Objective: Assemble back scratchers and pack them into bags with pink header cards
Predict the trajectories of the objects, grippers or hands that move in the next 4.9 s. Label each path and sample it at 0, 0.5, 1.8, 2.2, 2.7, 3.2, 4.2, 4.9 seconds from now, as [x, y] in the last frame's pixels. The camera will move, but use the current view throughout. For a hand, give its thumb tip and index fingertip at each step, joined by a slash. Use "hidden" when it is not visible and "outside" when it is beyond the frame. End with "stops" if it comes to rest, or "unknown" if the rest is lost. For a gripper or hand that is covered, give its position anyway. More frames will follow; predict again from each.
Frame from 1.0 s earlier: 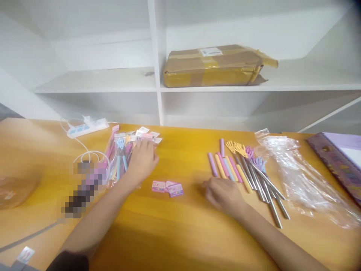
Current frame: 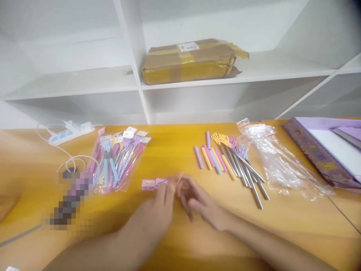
metal scratcher rod with yellow claw: hidden [184, 211] [175, 227] [185, 226] [182, 237] stops
yellow handle grip: hidden hidden [166, 264] [175, 263] outside stops
clear plastic bag: [141, 198] [168, 236] [175, 243] [184, 236] [181, 251] [181, 253] [182, 261] [181, 260]
pink header card: [178, 181] [195, 191] [188, 191] [197, 194] [194, 196] [195, 197] [195, 201] [195, 201]
black smartphone: [67, 209] [67, 209] [67, 209] [67, 209] [74, 200] [77, 187] [64, 219] [62, 220]
left hand: [164, 203]/[175, 181] [192, 213]/[187, 200] [190, 206]/[184, 212] [187, 215]/[186, 198] [81, 205]/[63, 197] [89, 187]/[77, 177] [69, 231]/[55, 219] [66, 234]/[55, 222]
right hand: [188, 199]/[176, 179] [198, 193]/[182, 186] [200, 196]/[196, 195] [195, 195]/[191, 191] [193, 198]/[188, 195] [193, 198]/[188, 195] [192, 201]/[188, 199] [192, 202]/[188, 198]

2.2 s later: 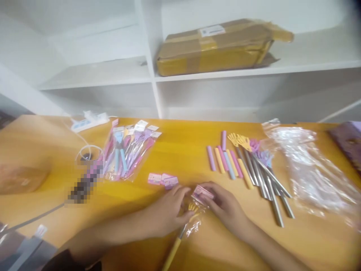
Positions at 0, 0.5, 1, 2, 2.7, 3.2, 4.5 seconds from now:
metal scratcher rod with yellow claw: [187, 223] [183, 232] [183, 232] [183, 232] [183, 232] [183, 232] [189, 218]
yellow handle grip: [172, 254] [169, 268] [169, 268] [169, 268] [169, 268] [169, 268] [183, 249]
clear plastic bag: [184, 232] [180, 246] [180, 249] [178, 258] [178, 257] [179, 257] [197, 232]
pink header card: [202, 195] [199, 195] [199, 195] [200, 198] [200, 198] [199, 198] [197, 183]
black smartphone: [83, 187] [88, 181] [91, 170] [80, 195] [79, 196] hidden [74, 197]
left hand: [189, 213]/[191, 196] [94, 186]/[79, 176] [101, 172]/[92, 162] [83, 205]/[74, 194] [81, 208]/[73, 196] unknown
right hand: [200, 195]/[196, 190] [198, 198]/[193, 194] [197, 198]/[192, 194] [196, 201]/[192, 197] [196, 201]/[193, 197] [196, 201]/[192, 197] [209, 190]/[204, 180]

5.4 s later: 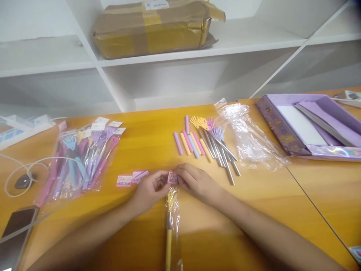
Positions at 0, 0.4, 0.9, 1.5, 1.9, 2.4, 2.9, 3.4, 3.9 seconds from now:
metal scratcher rod with yellow claw: [170, 216] [170, 216] [171, 219] [173, 229] [175, 249] [169, 223] [178, 169] [180, 171] [187, 171]
yellow handle grip: [169, 249] [169, 251] [169, 252] [171, 259] outside [173, 265] [168, 186] [166, 186] [164, 180]
clear plastic bag: [173, 229] [174, 229] [174, 229] [173, 234] [174, 246] [171, 235] [178, 172] [185, 172] [207, 171]
pink header card: [173, 178] [173, 177] [173, 179] [180, 177] [162, 168] [146, 172] stops
left hand: [170, 183]/[174, 177] [170, 182]/[173, 177] [170, 185]/[171, 185] [178, 195]/[176, 193] [180, 212]/[179, 211] [161, 183]/[163, 180] [176, 202]/[175, 200] [173, 201]/[170, 202] [168, 186]/[166, 184]
right hand: [179, 178]/[174, 175] [183, 177]/[174, 172] [183, 167]/[183, 169] [179, 172]/[182, 176] [156, 163]/[164, 164] [163, 197]/[160, 184] [183, 145]/[198, 152] [191, 147]/[208, 157] [207, 159]/[225, 173]

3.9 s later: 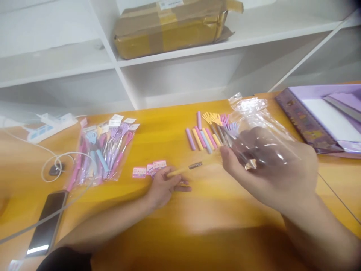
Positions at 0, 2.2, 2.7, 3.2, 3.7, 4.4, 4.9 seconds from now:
metal scratcher rod with yellow claw: [200, 163] [221, 190] [227, 188] [215, 181] [205, 164] [214, 167] [215, 169]
yellow handle grip: [178, 172] [192, 197] [195, 195] [191, 191] [187, 182] [191, 183] [193, 185]
clear plastic bag: [226, 157] hidden hidden [285, 131] [281, 130] stops
left hand: [182, 176]/[179, 176] [191, 210]/[196, 209] [188, 211]/[185, 210] [187, 210]/[181, 206] [190, 201]/[183, 200] stops

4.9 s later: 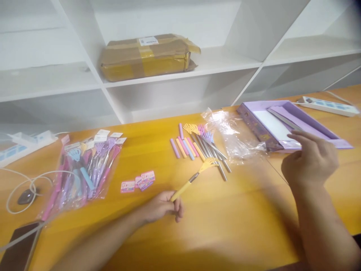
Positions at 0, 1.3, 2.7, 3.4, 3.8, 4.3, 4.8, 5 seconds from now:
metal scratcher rod with yellow claw: [197, 174] [204, 199] [215, 176] [205, 196] [210, 197] [232, 187] [279, 155] [256, 143]
yellow handle grip: [180, 191] [180, 198] [177, 191] [182, 195] [185, 196] [186, 195] [178, 185] [166, 166]
left hand: [179, 209]/[174, 208] [178, 200]/[174, 206] [177, 193]/[171, 200] [183, 200]/[175, 203] [184, 202]/[176, 206] [185, 200]/[177, 205] [177, 189]/[172, 199] [165, 171]/[165, 174]
right hand: [294, 148]/[284, 136] [195, 193]/[201, 208] [223, 168]/[202, 172] [186, 191]/[190, 211] [194, 187]/[210, 204] [218, 178]/[237, 192] [270, 143]/[281, 161] [245, 136]/[248, 147]

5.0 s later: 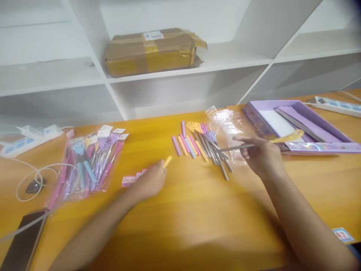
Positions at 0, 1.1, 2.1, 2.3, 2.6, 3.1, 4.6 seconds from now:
metal scratcher rod with yellow claw: [259, 143] [217, 147] [216, 143] stops
bagged pink back scratcher with header card: [111, 162] [111, 162] [145, 183] [169, 209] [171, 218] [171, 219] [173, 221]
left hand: [166, 168]/[166, 171] [105, 161]/[104, 156] [138, 183]/[138, 188] [168, 204]/[162, 211] [182, 187]/[180, 183] [178, 190]/[180, 187] [180, 196]/[182, 196]
right hand: [249, 136]/[251, 147] [207, 135]/[216, 136] [193, 162]/[185, 157] [181, 178]/[180, 177] [179, 184]/[181, 180] [186, 184]/[183, 179] [190, 187]/[187, 189]

